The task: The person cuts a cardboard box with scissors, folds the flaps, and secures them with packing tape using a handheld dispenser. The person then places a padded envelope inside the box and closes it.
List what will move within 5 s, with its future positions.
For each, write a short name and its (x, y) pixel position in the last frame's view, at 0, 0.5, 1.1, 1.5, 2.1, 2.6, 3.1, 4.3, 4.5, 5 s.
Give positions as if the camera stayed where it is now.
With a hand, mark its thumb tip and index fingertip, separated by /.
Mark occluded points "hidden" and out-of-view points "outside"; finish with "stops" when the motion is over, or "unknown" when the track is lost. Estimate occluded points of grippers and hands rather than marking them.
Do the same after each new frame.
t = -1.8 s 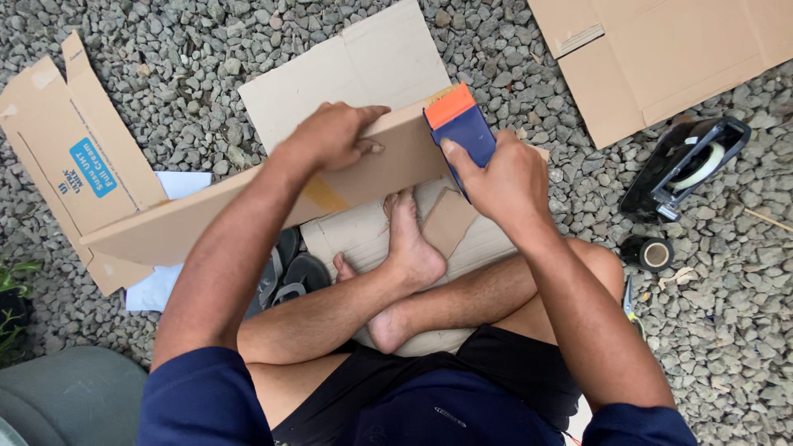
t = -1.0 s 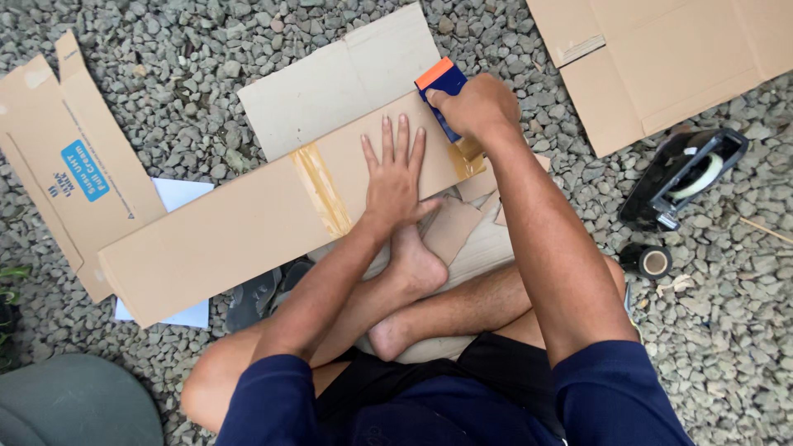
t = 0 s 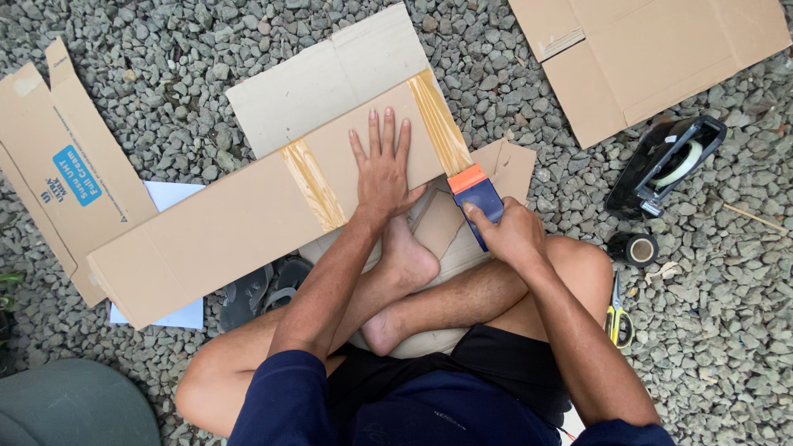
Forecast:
orange and blue handheld tape dispenser: (477, 202) (475, 197) (478, 211) (479, 208) (478, 206) (480, 209) (480, 204) (478, 199) (481, 202) (519, 178)
left hand: (434, 184)/(411, 96) (465, 173)/(408, 92) (477, 158)/(419, 78) (478, 157)/(422, 75) (480, 154)/(423, 69) (483, 156)/(425, 67) (482, 155)/(423, 62) (484, 152)/(428, 64) (484, 153)/(428, 67) (476, 158)/(424, 69)
right hand: (460, 202)/(495, 215) (453, 192)/(488, 206) (454, 205)/(490, 218) (449, 178)/(473, 202) (442, 179)/(479, 197) (442, 179)/(481, 196) (446, 176)/(482, 197) (448, 192)/(478, 153) (457, 193)/(473, 161) (485, 177)/(528, 146)

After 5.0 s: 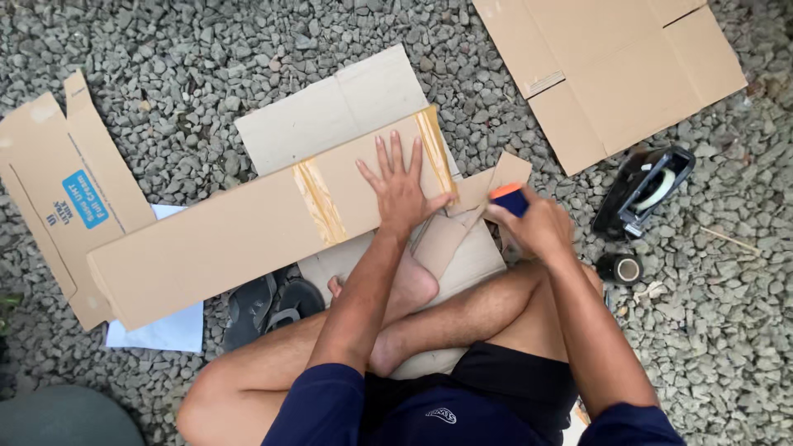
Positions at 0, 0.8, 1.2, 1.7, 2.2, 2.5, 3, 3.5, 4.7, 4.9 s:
long triangular cardboard box: (273, 223) (278, 201) (273, 200) (294, 234) (446, 160) (617, 164) (567, 141) (517, 153) (622, 358) (618, 340)
orange and blue handheld tape dispenser: (511, 203) (523, 233) stops
left hand: (470, 185)/(421, 105) (438, 165)/(380, 107) (432, 182)/(377, 95) (382, 217)/(335, 166) (447, 264)/(401, 225) (534, 261)/(458, 228) (502, 223)/(416, 153) (392, 111)/outside outside/(741, 424) (632, 391)/(650, 390)
right hand: (479, 203)/(517, 174) (397, 174)/(413, 172) (384, 165)/(393, 155) (367, 235)/(373, 201) (471, 216)/(485, 196) (584, 221)/(610, 190) (627, 202)/(688, 111) (582, 294)/(783, 199) (721, 408)/outside unknown

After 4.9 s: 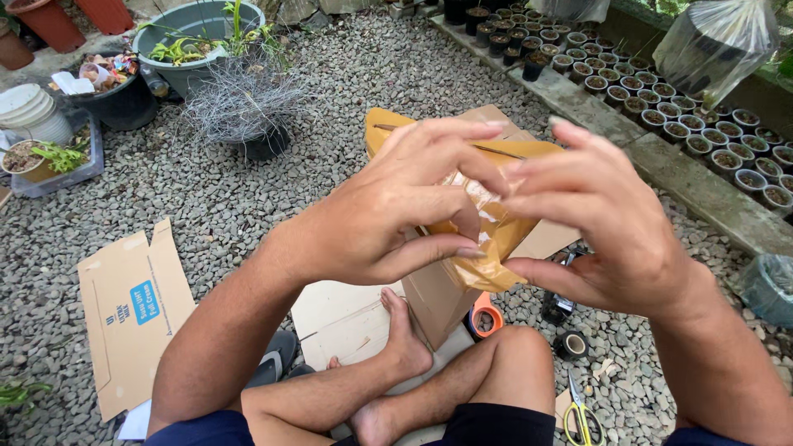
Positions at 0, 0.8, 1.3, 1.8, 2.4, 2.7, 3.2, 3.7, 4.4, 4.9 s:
long triangular cardboard box: (452, 229) (450, 225) (456, 222) (467, 223) (450, 241) (435, 234) (415, 234) (440, 238) (430, 239) (453, 233)
left hand: (467, 256)/(460, 237) (461, 276)/(443, 243) (464, 310)/(454, 246) (451, 268)/(448, 260) (449, 278)/(452, 269) (460, 308)/(444, 248) (368, 236)/(303, 156) (379, 245)/(339, 153) (382, 249)/(333, 159) (427, 248)/(336, 175)
right hand: (503, 266)/(523, 202) (495, 306)/(499, 270) (484, 276)/(486, 265) (493, 295)/(510, 246) (491, 294)/(476, 267) (485, 284)/(486, 270) (468, 287)/(473, 262) (459, 335)/(473, 305) (466, 306)/(474, 283) (501, 271)/(519, 252)

